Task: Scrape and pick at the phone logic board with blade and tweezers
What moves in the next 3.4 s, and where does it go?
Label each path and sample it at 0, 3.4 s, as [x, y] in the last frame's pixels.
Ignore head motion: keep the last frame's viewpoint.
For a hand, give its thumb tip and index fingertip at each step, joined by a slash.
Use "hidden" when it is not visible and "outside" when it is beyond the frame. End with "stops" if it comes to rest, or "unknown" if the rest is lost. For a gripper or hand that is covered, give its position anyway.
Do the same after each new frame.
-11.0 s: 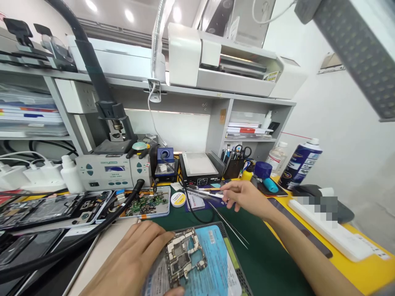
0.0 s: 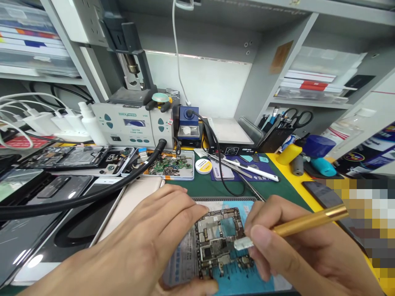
phone logic board: [221, 240] [215, 224]
left hand: [209, 271]/[206, 214] [203, 249]/[197, 202]

